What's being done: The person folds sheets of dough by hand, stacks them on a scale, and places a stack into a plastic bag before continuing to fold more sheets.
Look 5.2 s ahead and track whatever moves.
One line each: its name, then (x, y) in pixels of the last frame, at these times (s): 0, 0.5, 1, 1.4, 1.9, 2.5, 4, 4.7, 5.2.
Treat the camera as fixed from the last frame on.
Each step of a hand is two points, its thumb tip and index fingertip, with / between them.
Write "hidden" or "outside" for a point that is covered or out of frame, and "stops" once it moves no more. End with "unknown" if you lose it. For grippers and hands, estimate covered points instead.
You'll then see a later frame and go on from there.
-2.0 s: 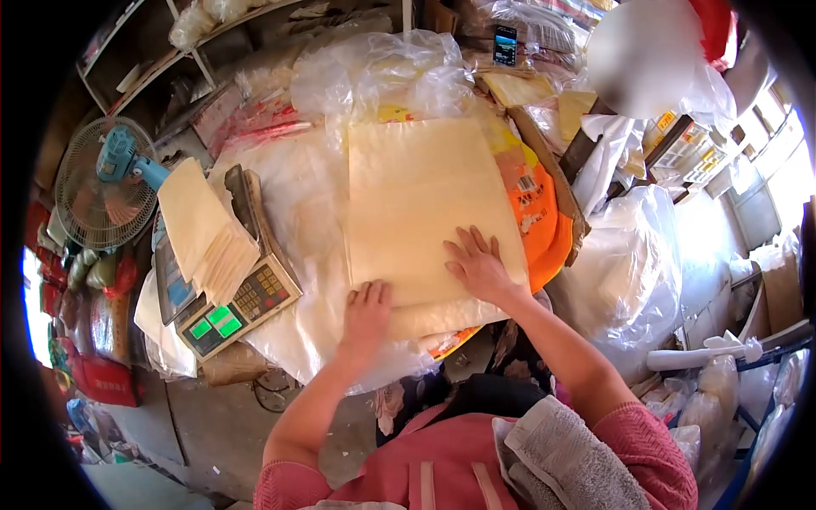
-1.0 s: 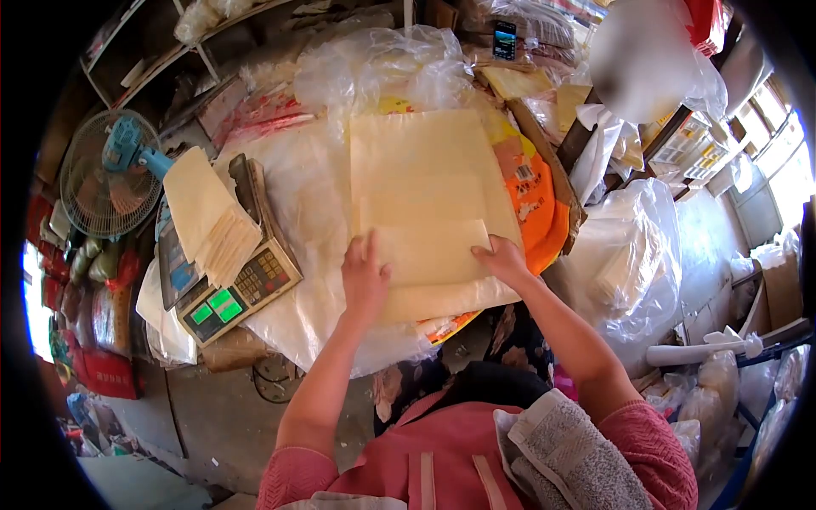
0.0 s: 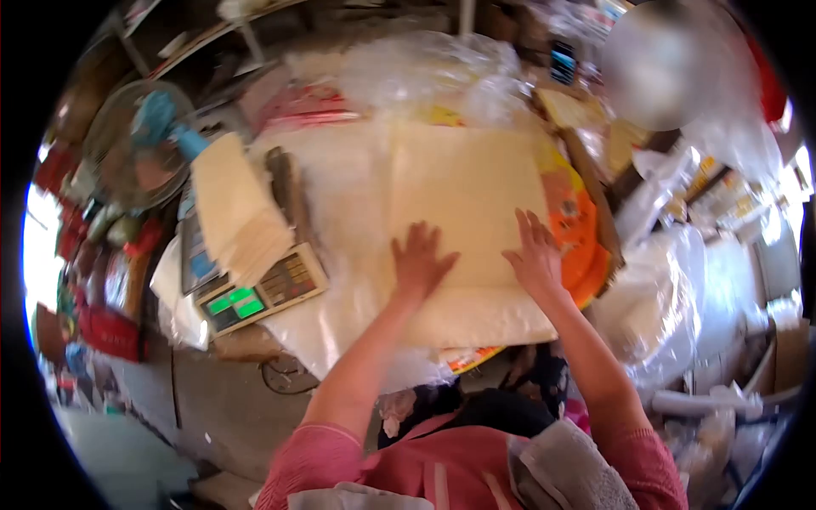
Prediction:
pale yellow dough sheet: (473, 251) (460, 268) (226, 172) (225, 181) stops
pale yellow dough sheet: hidden hidden (459, 251) (459, 251) (459, 251) (470, 242) (466, 278) (464, 272) (441, 273)
left hand: (453, 256)/(434, 229) (438, 295)/(411, 273) (210, 203)/(203, 179) (167, 479)/(66, 392) outside (387, 336)/(398, 329) (394, 280)/(380, 264) (411, 327)/(416, 301) (386, 288)/(365, 260)
right hand: (504, 246)/(519, 217) (479, 294)/(483, 283) (492, 325)/(489, 298) outside unknown

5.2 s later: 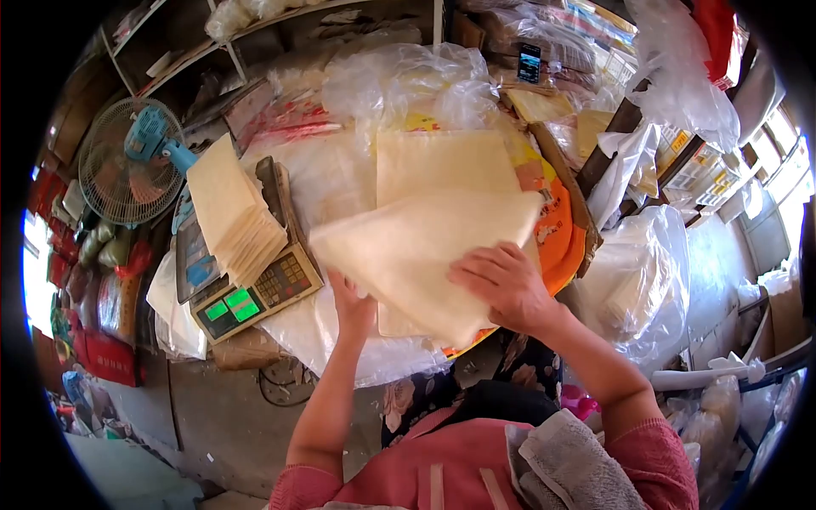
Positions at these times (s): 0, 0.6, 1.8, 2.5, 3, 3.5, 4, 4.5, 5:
pale yellow dough sheet: (427, 255) (448, 268) (449, 246) (260, 171) (231, 185) (224, 184) stops
pale yellow dough sheet: hidden hidden hidden (435, 228) (435, 228) (452, 225) (484, 104) (448, 240) (445, 234)
left hand: (378, 276)/(356, 251) (415, 277)/(391, 250) (426, 246)/(418, 222) (260, 220)/(213, 186) (219, 212)/(216, 196) (422, 330)/(425, 305) (431, 331)/(432, 303) (404, 314)/(402, 299) (428, 291)/(419, 258)
right hand: (482, 288)/(460, 270) (494, 275)/(499, 262) (481, 254)/(483, 224) (418, 270)/(415, 236) (434, 332)/(431, 323) (440, 324)/(436, 291) (534, 148)/(527, 137) (499, 310)/(488, 292) (467, 203)/(473, 193)

